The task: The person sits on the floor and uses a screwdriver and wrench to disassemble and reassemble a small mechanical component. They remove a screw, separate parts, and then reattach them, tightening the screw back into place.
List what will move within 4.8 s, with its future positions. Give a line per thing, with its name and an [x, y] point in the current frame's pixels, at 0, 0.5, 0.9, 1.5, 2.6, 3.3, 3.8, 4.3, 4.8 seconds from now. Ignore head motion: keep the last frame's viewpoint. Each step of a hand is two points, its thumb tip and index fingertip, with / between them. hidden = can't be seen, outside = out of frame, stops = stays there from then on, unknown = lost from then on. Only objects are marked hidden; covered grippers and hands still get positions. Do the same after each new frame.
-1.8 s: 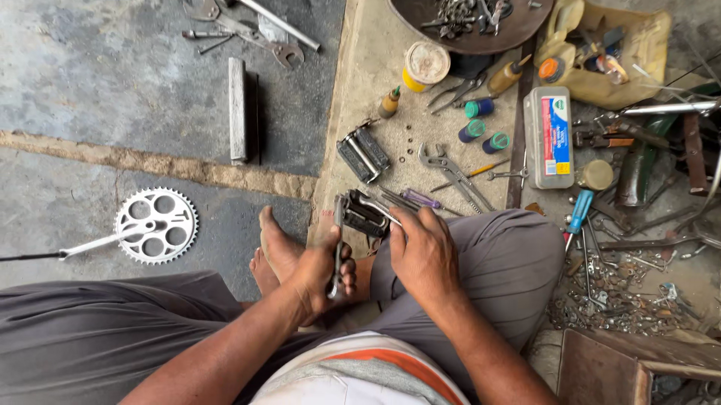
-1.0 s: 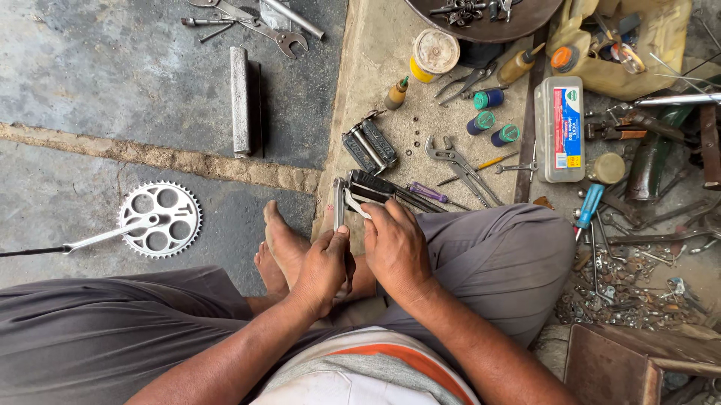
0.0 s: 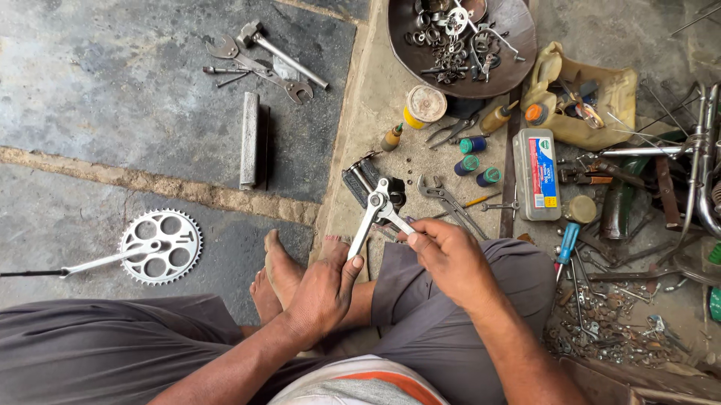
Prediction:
bicycle pedal with silver crank arm: [380, 202] [387, 202] [390, 200] [372, 214] [359, 235] [357, 234] [357, 234] [360, 244] [358, 246]
flat steel pedal wrench: [401, 224] [392, 225] [397, 230] [367, 247] [345, 256] [345, 255] [344, 255] [348, 262] [351, 268]
left hand: [357, 259]/[351, 257] [378, 263]/[372, 264] [381, 271]/[378, 266] [347, 255]/[362, 287] [348, 295]/[340, 292] [352, 295]/[340, 296] [357, 298]/[342, 296] [349, 293]/[335, 295] [348, 287]/[327, 280]
right hand: [409, 237]/[399, 240] [391, 238]/[381, 251] [422, 230]/[388, 239] [372, 224]/[353, 219] [342, 260]/[338, 251] [343, 268]/[344, 273] [351, 265]/[349, 272] [346, 275]/[342, 283] [351, 281]/[345, 301]

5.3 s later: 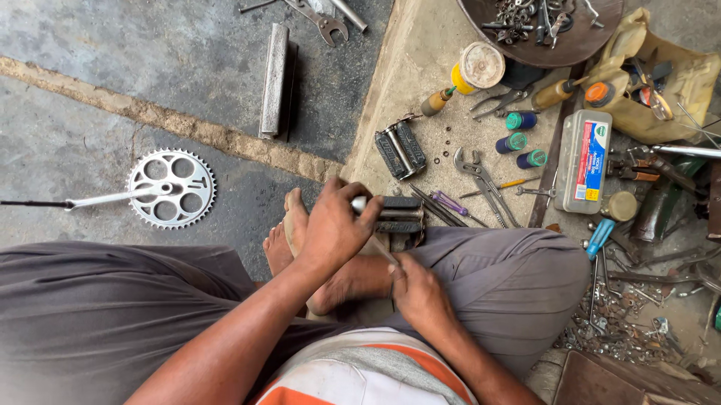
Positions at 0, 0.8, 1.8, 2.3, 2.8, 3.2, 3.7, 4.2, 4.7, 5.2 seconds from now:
bicycle pedal with silver crank arm: [389, 214] [388, 205] [373, 169] [382, 165] [386, 173] [395, 159] [413, 143] [457, 171] [468, 179] [465, 182]
flat steel pedal wrench: [384, 251] hidden [372, 196] hidden hidden hidden hidden hidden hidden hidden
left hand: [381, 198]/[366, 199] [376, 226]/[361, 215] [384, 234]/[386, 245] [383, 227]/[383, 229] [385, 236]/[383, 253] [388, 214]/[380, 210] [377, 206]/[372, 223] [391, 219]/[376, 225] [395, 227]/[376, 231] [396, 229]/[380, 236]
right hand: [396, 269]/[393, 261] [392, 257]/[394, 254] [379, 201]/[381, 199] [356, 192]/[366, 173] [363, 196]/[368, 180] [364, 209]/[365, 188] [469, 189]/[508, 145] [488, 211]/[489, 197] [523, 223]/[527, 198] [576, 223]/[547, 197]

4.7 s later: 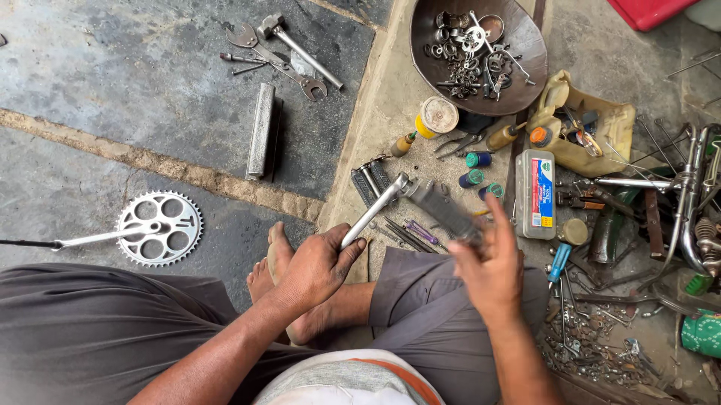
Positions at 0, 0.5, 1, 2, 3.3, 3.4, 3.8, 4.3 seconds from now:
bicycle pedal with silver crank arm: [422, 202] [422, 206] [394, 207] [361, 222] stops
small silver spanner: hidden hidden hidden hidden [392, 244] [384, 255] [379, 258] hidden
left hand: [363, 245]/[348, 251] [365, 248]/[352, 255] [373, 238]/[367, 231] [357, 250]/[340, 206] [374, 246]/[354, 203] stops
right hand: [467, 235]/[468, 214] [514, 236]/[493, 217] [406, 221]/[433, 171] [385, 202]/[392, 187] [391, 236]/[388, 231] [383, 247]/[382, 243] [377, 249]/[376, 247] [385, 229]/[389, 224]

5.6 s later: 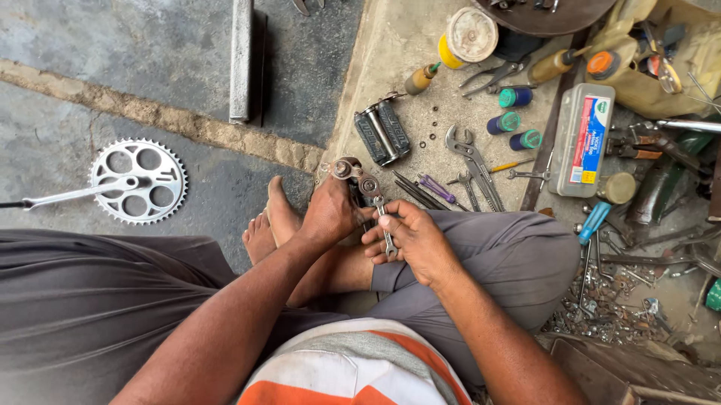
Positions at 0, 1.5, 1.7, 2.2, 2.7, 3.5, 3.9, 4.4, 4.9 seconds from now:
bicycle pedal with silver crank arm: [360, 183] [361, 185] [361, 186] [359, 185] [363, 189] [361, 198] [372, 201] [373, 202] [372, 194]
small silver spanner: [385, 227] [400, 207] [390, 187] [398, 214] [400, 205] hidden hidden hidden hidden
left hand: [377, 210]/[356, 172] [373, 213]/[356, 169] [371, 213]/[355, 174] [372, 213]/[352, 166] [308, 181]/[304, 142] [369, 206]/[342, 175] [360, 211]/[369, 179] [374, 207]/[367, 184] [374, 204]/[375, 173]
right hand: [383, 219]/[374, 219] [416, 210]/[420, 197] [397, 163]/[403, 145] [400, 251]/[399, 244] [398, 212]/[405, 197] [380, 197]/[379, 179] [383, 197]/[379, 179] [385, 196]/[379, 177] [383, 199]/[388, 179]

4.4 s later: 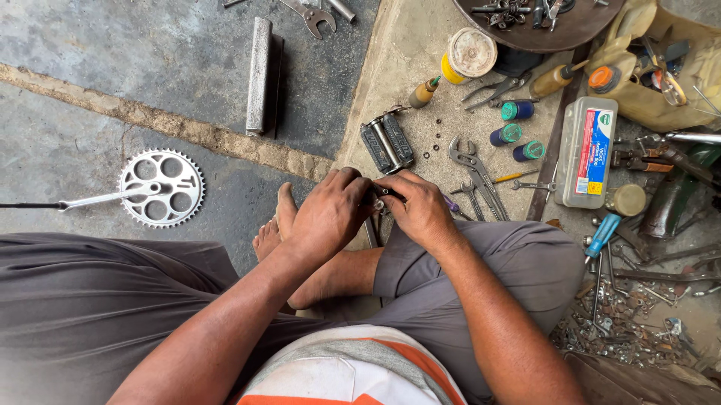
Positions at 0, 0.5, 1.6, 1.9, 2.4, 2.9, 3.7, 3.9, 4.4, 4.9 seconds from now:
bicycle pedal with silver crank arm: [373, 202] [373, 196] [367, 189] stops
left hand: [373, 206]/[367, 185] [374, 204]/[374, 175] [372, 208]/[372, 172] [377, 210]/[376, 172] [372, 197]/[372, 171] [368, 182]/[372, 170] stops
right hand: [385, 198]/[379, 180] [383, 201]/[388, 182] [379, 185]/[375, 171] [382, 179]/[375, 170] [383, 179]/[373, 167] [382, 180]/[368, 169] [381, 173]/[368, 170] [381, 180]/[368, 165] [380, 172]/[368, 173] [380, 180]/[370, 165]

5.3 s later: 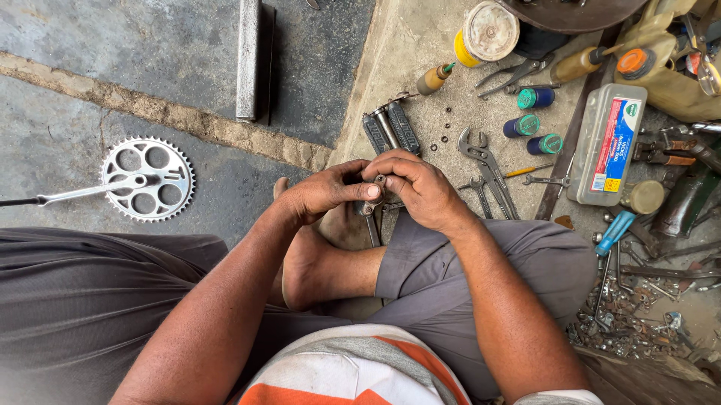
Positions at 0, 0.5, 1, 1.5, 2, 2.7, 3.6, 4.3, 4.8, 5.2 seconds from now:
small metal nut: hidden hidden [383, 176] [383, 178] [379, 176] [417, 168] [375, 180] hidden hidden hidden
left hand: [376, 194]/[375, 168] [376, 192]/[376, 169] [384, 191]/[378, 168] [387, 200]/[379, 169] [389, 197]/[377, 165] [388, 198]/[382, 174] [384, 202]/[378, 170] stops
right hand: [385, 182]/[372, 173] [390, 171]/[382, 170] [387, 166]/[374, 163] [383, 165]/[371, 175] [384, 163]/[372, 174] [423, 167]/[415, 156] [377, 176]/[377, 173] [381, 200]/[372, 183] [378, 194]/[375, 186] [382, 193]/[377, 183]

